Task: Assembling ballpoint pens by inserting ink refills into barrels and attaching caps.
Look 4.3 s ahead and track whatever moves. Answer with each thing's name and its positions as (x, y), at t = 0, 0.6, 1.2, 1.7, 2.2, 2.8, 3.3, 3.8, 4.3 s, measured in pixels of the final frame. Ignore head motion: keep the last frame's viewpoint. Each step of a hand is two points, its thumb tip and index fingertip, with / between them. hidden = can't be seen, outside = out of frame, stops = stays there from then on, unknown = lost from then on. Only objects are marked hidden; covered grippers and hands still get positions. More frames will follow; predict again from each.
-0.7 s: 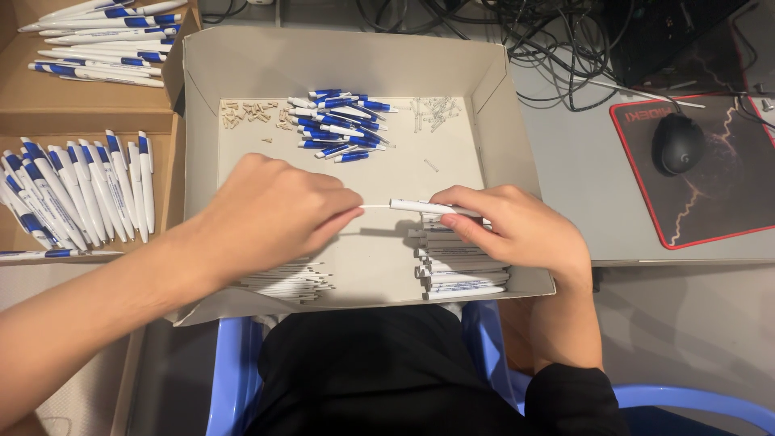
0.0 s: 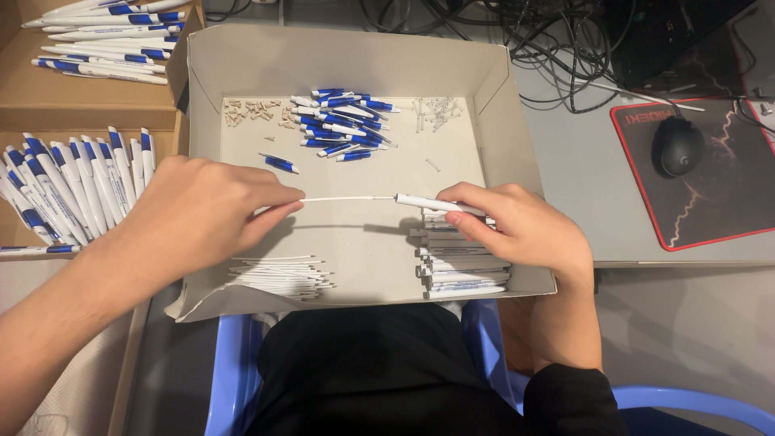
thin white ink refill: (343, 199) (376, 213) (311, 218) (278, 250) hidden hidden hidden hidden hidden
white pen barrel: (441, 206) (444, 219) (461, 137) (446, 99) (447, 213) (453, 247) hidden hidden hidden
left hand: (287, 205)/(280, 210) (327, 218)/(313, 229) (271, 220)/(239, 238) (202, 234)/(218, 251) (279, 255)/(282, 251) (86, 313)/(95, 307) (99, 260)/(115, 246) (81, 244)/(103, 228) (81, 97)/(78, 94)
right hand: (451, 217)/(440, 208) (439, 237)/(430, 211) (471, 138)/(456, 139) (466, 100)/(476, 95) (457, 214)/(454, 211) (478, 263)/(473, 255) (473, 263)/(471, 254) (426, 228)/(418, 221) (340, 180)/(297, 178)

